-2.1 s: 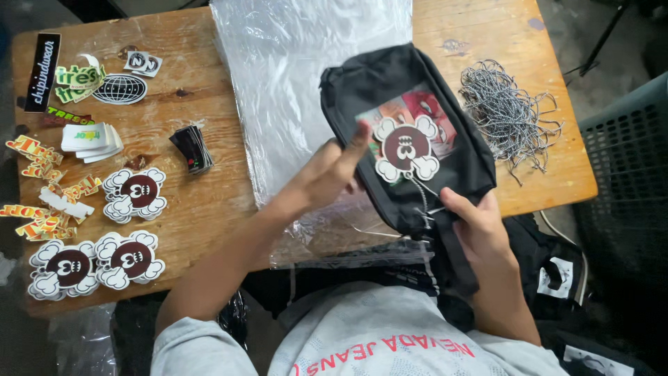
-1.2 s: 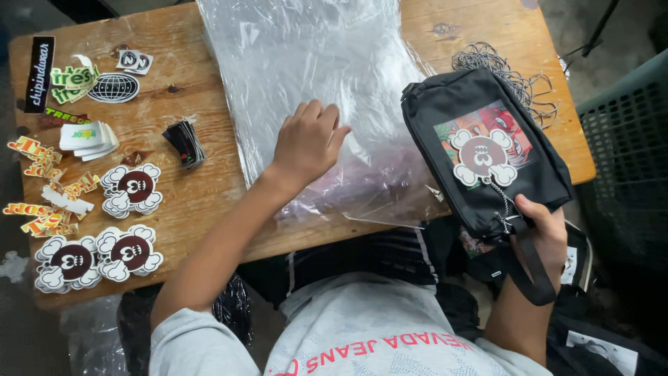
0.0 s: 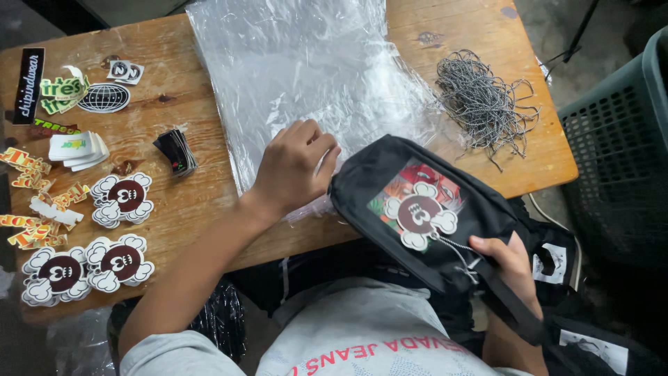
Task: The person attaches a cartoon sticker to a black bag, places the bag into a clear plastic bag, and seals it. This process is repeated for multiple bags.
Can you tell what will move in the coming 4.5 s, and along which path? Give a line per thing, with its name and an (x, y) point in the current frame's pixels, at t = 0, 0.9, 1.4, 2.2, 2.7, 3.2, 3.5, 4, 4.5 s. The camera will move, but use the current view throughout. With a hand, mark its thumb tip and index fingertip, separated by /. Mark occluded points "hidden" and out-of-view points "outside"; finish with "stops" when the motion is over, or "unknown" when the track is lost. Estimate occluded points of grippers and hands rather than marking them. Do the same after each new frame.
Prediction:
black pouch with skull tag: (423, 212) (340, 82) (335, 57) (332, 71) (337, 76) (331, 80) (331, 80) (325, 79) (334, 79)
clear plastic bag: (334, 115) (343, 113) (344, 101) (333, 101) (336, 99) (331, 103) (331, 103) (321, 98) (284, 98)
left hand: (336, 148)/(328, 152) (316, 146)/(334, 149) (345, 176)/(326, 139) (295, 183)/(283, 172) (290, 183)/(283, 175) (302, 241)/(278, 182) (318, 130)/(301, 90) (312, 128)/(293, 86) (255, 212)/(259, 208)
right hand: (470, 232)/(473, 218) (363, 121)/(370, 105) (349, 78)/(357, 92) (348, 101)/(368, 88) (363, 117)/(368, 107) (395, 215)/(398, 215) (363, 122)/(374, 90) (327, 137)/(333, 82) (196, 169)/(189, 156)

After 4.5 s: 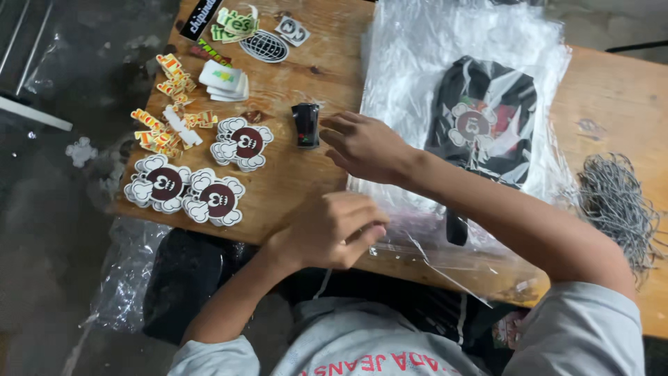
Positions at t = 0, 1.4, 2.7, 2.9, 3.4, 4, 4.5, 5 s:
clear plastic bag: (475, 141) (499, 153) (487, 158) (486, 160) (483, 158) (488, 138) (487, 129) (492, 125)
small black sticker: (305, 124) (476, 241) (493, 109) stops
left hand: (385, 229)/(387, 225) (461, 188)/(463, 186) (400, 231)/(414, 203) (377, 242)/(411, 209) (372, 221)/(415, 212) (399, 206)/(422, 197) (399, 143)/(401, 157) (420, 187)/(468, 174)
right hand: (325, 152)/(324, 137) (489, 273)/(477, 246) (498, 285)/(536, 264) (563, 281)/(570, 267) (544, 255)/(542, 225) (548, 231)/(532, 211) (555, 162)/(530, 186) (540, 163)/(521, 187)

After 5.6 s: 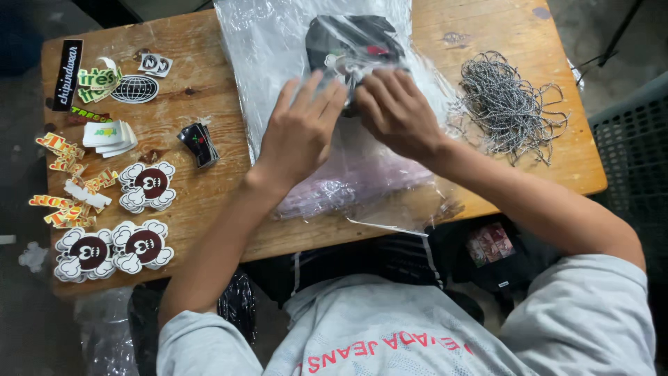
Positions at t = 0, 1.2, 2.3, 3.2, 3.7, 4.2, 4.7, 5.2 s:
black pouch with skull tag: (355, 63) (186, 363) (154, 332) (148, 330) (118, 338) (72, 374) (124, 314) (124, 314)
clear plastic bag: (353, 63) (152, 363) (140, 336) (129, 337) (100, 344) outside (104, 316) (104, 316)
left hand: (323, 125)/(344, 86) outside (136, 365)/(116, 366) (161, 356)/(132, 341) (132, 364)/(106, 348) outside (274, 275)/(277, 268) (475, 257)/(484, 259)
right hand: (358, 101)/(360, 92) (154, 356)/(158, 351) (127, 325)/(110, 310) (221, 291)/(231, 299) (187, 285)/(193, 303) (194, 307)/(204, 312) (334, 261)/(325, 254) (527, 258)/(525, 255)

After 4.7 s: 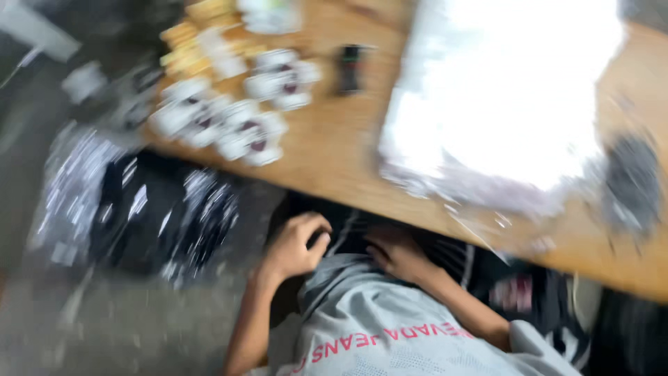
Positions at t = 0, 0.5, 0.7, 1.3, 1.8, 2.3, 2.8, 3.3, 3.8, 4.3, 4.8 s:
black pouch with anime print: (511, 295) (511, 295) (511, 295) (528, 330) outside (554, 131) (512, 94) (498, 91) (515, 63) (509, 68) (509, 68)
left hand: (327, 237)/(331, 232) (501, 310)/(509, 315) (540, 333)/(556, 324) (558, 316)/(581, 300) outside/(662, 359) (564, 110)/(554, 83) (519, 70)/(522, 49) (492, 80)/(502, 53) (501, 76)/(497, 29) (520, 121)/(527, 124) (566, 172)/(577, 175)
right hand: (371, 249)/(364, 238) (538, 332)/(536, 327) (530, 356)/(534, 358) (548, 361)/(551, 370) outside (576, 183)/outside (637, 44)/(612, 69) (583, 68)/(567, 85) (578, 80)/(567, 95) outside (663, 164)/(662, 159)

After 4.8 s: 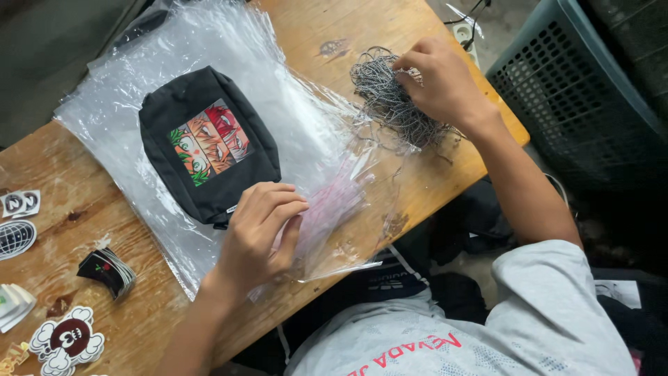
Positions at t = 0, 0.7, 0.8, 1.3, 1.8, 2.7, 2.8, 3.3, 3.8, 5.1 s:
piece of braided string: hidden (388, 36) (364, 43) (162, 302) hidden hidden hidden hidden hidden (240, 167)
skull and crossbones tag: (69, 338) (69, 338) (69, 338) (69, 338) (69, 338) (114, 331) (131, 335) (146, 340) (108, 347) (229, 194)
stack of skull and crossbones tags: (67, 342) (67, 342) (67, 342) (67, 342) (67, 342) (121, 326) (138, 329) (151, 332) (155, 323) (155, 323)
left hand: (297, 214)/(305, 209) (273, 257)/(280, 253) (256, 277)/(263, 271) outside/(195, 373) outside outside outside outside outside (226, 202)/(225, 200)
right hand: (397, 76)/(395, 70) (405, 21)/(408, 9) (384, 27)/(375, 22) (84, 272)/(91, 277) (81, 375)/(59, 334) (137, 358)/(113, 307) (154, 355)/(131, 313) (158, 362)/(143, 326) outside/(90, 335) (253, 152)/(248, 116)

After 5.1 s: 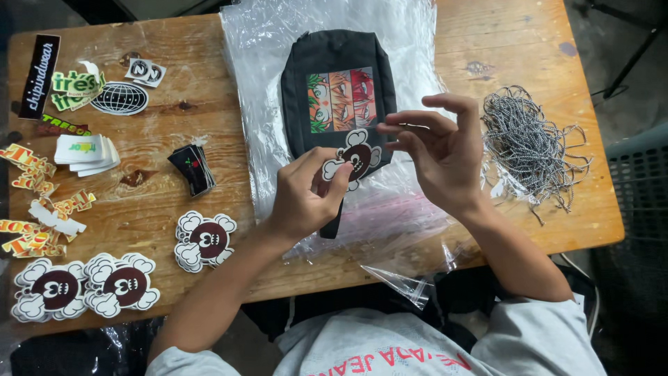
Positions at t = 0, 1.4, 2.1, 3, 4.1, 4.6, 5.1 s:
piece of braided string: (384, 141) (369, 176) (363, 179) (357, 177) (364, 175) (358, 175) (356, 180)
skull and crossbones tag: (353, 160) (360, 168) (367, 170) (350, 153) (360, 165) stops
left hand: (348, 166)/(346, 163) (362, 176)/(356, 175) (366, 182)/(358, 174) (347, 170)/(348, 182) (358, 174)/(346, 185) (354, 170)/(341, 181) (359, 177)/(346, 186)
right hand: (402, 134)/(424, 100) (368, 173)/(386, 160) (359, 178)/(372, 176) (364, 177)/(358, 171) (363, 174)/(363, 174) (366, 174)/(365, 173) (363, 179)/(368, 165)

